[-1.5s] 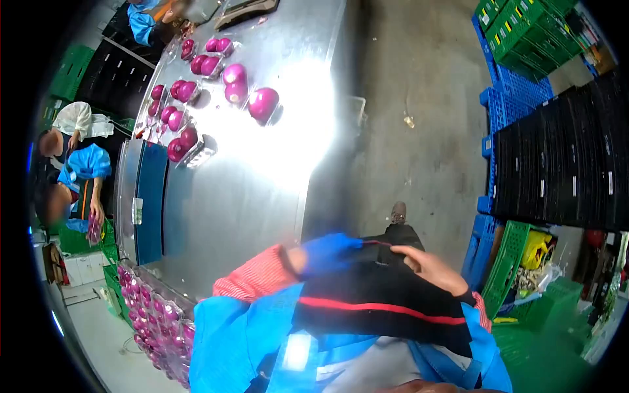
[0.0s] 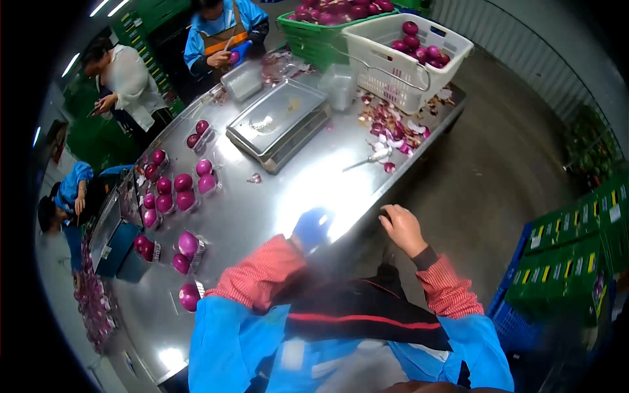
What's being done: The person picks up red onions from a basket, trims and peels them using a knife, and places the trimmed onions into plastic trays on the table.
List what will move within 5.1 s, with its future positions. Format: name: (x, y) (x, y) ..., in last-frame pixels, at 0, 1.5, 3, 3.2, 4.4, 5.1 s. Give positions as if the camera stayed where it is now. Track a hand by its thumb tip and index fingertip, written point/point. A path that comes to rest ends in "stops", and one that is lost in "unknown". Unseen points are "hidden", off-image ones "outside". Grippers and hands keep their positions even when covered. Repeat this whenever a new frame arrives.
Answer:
curved paring knife: (368, 160) (418, 124) (443, 95) (439, 88) (416, 87) (406, 86)
dark red onion: (399, 47) (399, 47) (390, 43) (397, 19) (403, 107) (391, 109)
left hand: (334, 218)/(334, 213) (356, 152)/(349, 155) (392, 46)/(389, 38) (402, 18)/(389, 11) (415, 105)/(391, 97) (394, 99)/(387, 105)
right hand: (383, 218)/(385, 211) (414, 142)/(412, 141) (437, 113)/(430, 113) (439, 109)/(430, 110) (422, 113)/(415, 102) (402, 109)/(390, 108)

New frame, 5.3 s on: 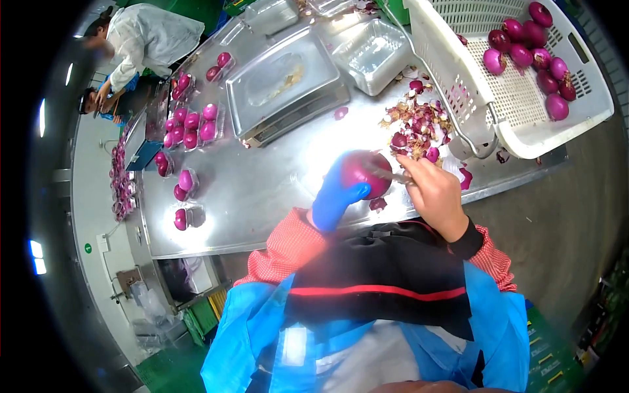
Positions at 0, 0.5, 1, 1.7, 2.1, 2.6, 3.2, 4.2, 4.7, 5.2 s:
curved paring knife: (391, 176) (403, 178) (418, 172) (426, 181) (433, 177) (442, 172) (456, 164) (409, 173) (428, 141) (409, 167)
dark red onion: (367, 175) (382, 184) (372, 179) (316, 178) stops
bright red onion: (494, 62) (494, 62) (494, 62) (494, 62) (494, 62) (485, 64) (450, 72) (389, 175) (411, 162) (382, 170)
left hand: (369, 184)/(370, 153) (391, 201)/(383, 162) (385, 196)/(371, 157) (365, 87)/(364, 59) (506, 68)/(522, 61) (506, 66)/(502, 63) (445, 67)/(452, 55) (376, 177)/(388, 151) (400, 183)/(372, 122) (389, 182)/(379, 148)
right hand: (409, 178)/(407, 159) (425, 181)/(420, 163) (403, 183)/(411, 156) (423, 194)/(425, 183) (474, 184)/(470, 174) (475, 189)/(474, 182) (462, 179)/(460, 162) (432, 175)/(428, 151) (416, 169)/(415, 141) (418, 180)/(419, 164)

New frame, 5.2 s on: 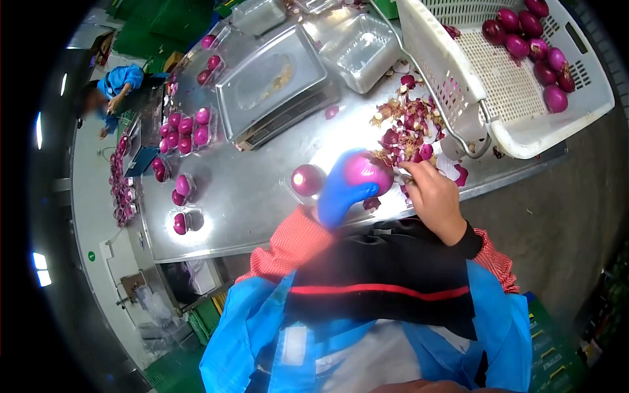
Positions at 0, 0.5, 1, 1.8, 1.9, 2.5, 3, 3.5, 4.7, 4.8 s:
curved paring knife: (397, 169) (397, 178) (408, 156) (410, 167) (401, 173) (340, 146) (317, 165) (355, 153) (402, 175) (404, 178)
dark red onion: (308, 180) (308, 180) (308, 180) (308, 180) (308, 180) (307, 182) (225, 190) (196, 181) stops
bright red onion: (368, 175) (372, 185) (378, 175) (344, 162) (324, 151) (321, 157) (224, 168) (191, 163) stops
clear plastic tray: (313, 174) (313, 174) (313, 174) (313, 174) (313, 174) (315, 173) (228, 181) (198, 172) stops
left hand: (376, 186)/(366, 150) (378, 201)/(373, 162) (386, 198)/(379, 151) (356, 170)/(342, 143) (342, 161)/(329, 146) (293, 179)/(296, 175) (214, 196)/(218, 193) (277, 92)/(275, 82) (374, 46)/(360, 50) (372, 39)/(362, 44)
right hand: (407, 182)/(407, 166) (416, 175)/(409, 158) (398, 182)/(401, 160) (409, 177)/(418, 181) (402, 185)/(410, 187) (343, 163)/(344, 162) (319, 181)/(319, 179) (347, 164)/(350, 175) (398, 183)/(400, 190) (398, 187)/(401, 193)

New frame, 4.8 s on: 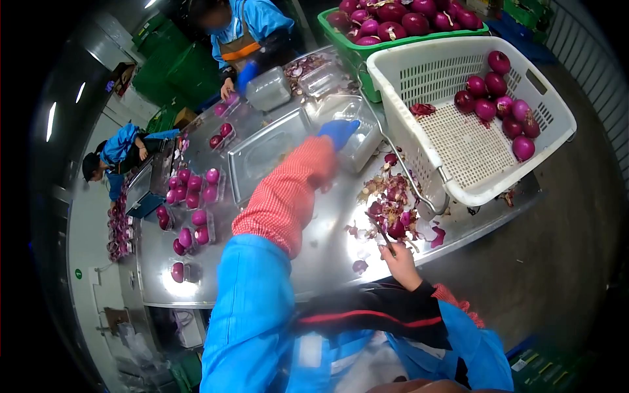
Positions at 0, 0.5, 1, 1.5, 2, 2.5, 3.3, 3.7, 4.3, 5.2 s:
curved paring knife: (387, 241) (393, 249) (378, 246) hidden hidden hidden hidden hidden hidden (368, 234)
magenta red onion: (521, 110) (521, 110) (521, 110) (521, 110) (521, 110) (522, 112) (523, 111) (522, 110) (518, 66) (350, 240)
clear plastic tray: (351, 131) (353, 123) (315, 117) (320, 236) (311, 237) stops
clear plastic tray: hidden hidden (318, 94) (288, 139) stops
left hand: (360, 125)/(352, 129) (369, 129)/(364, 128) (321, 152)/(323, 148) (325, 253)/(322, 231) (495, 106)/(502, 85) (516, 123)/(520, 98) (518, 122)/(522, 99) (524, 123)/(524, 100) (519, 61)/(514, 55) (346, 243)/(353, 216)
right hand: (382, 248)/(385, 254) (388, 251)/(391, 255) (375, 251)/(380, 254) (362, 263)/(364, 256) (422, 244)/(418, 240) (451, 241)/(445, 237) (444, 241)/(442, 241) (447, 242)/(446, 238) (449, 249)/(450, 240) (383, 245)/(383, 230)

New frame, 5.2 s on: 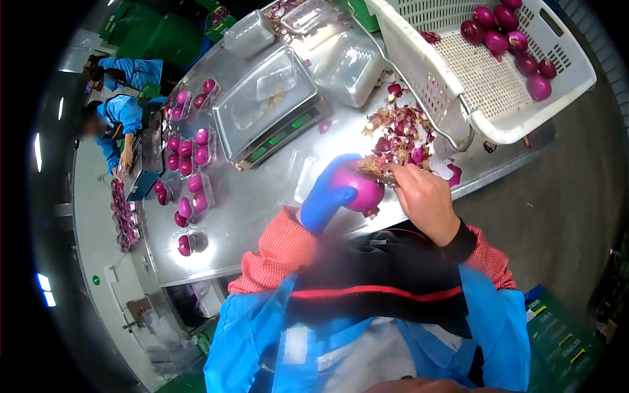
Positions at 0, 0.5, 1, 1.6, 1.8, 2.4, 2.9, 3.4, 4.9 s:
curved paring knife: (378, 177) (408, 174) (395, 152) (386, 151) (373, 184) (379, 180) (400, 161) (407, 151) (402, 169)
magenta red onion: (358, 187) (358, 189) (341, 188) (361, 173) (358, 178) (364, 185) (364, 184) (363, 175) (358, 168)
left hand: (354, 191)/(358, 157) (356, 202)/(356, 155) (312, 161)/(370, 164) (369, 194)/(349, 146) (367, 195)/(358, 156) (374, 208)/(366, 159) (371, 208)/(362, 156) (361, 174)/(371, 157) (361, 174)/(349, 149)
right hand: (397, 189)/(396, 171) (412, 182)/(408, 164) (388, 154)/(388, 145) (387, 169)/(382, 175) (396, 185)/(394, 172) (407, 177)/(400, 159) (387, 181)/(391, 161) (383, 174)/(385, 173) (403, 179)/(405, 166)

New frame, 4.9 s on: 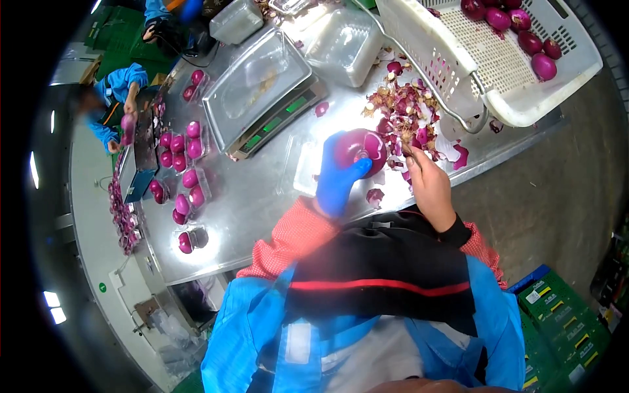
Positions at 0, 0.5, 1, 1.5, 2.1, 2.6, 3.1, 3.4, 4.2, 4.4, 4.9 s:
curved paring knife: (409, 152) (393, 168) (395, 170) (397, 167) (398, 161) (395, 168) (400, 161) (412, 143) (407, 144) (394, 162) (398, 165)
magenta red onion: (361, 153) (357, 152) (360, 156) (362, 156) (368, 159) (360, 152) (366, 159) (372, 166) (370, 154) (360, 151) (363, 155)
left hand: (365, 160)/(350, 132) (355, 152)/(359, 133) (359, 154)/(369, 138) (363, 154)/(370, 136) (372, 160)/(370, 138) (364, 157)/(364, 131) (372, 172)/(360, 135) (375, 175)/(371, 145) (368, 154)/(370, 133) (355, 144)/(368, 137) (359, 150)/(369, 143)
right hand: (410, 163)/(411, 148) (416, 172)/(409, 150) (419, 170)/(411, 151) (421, 168)/(413, 147) (416, 165)/(413, 145) (412, 179)/(409, 152) (410, 171)/(410, 151) (404, 157)/(402, 145) (394, 163)/(393, 150) (407, 173)/(409, 151) (422, 170)/(419, 146)

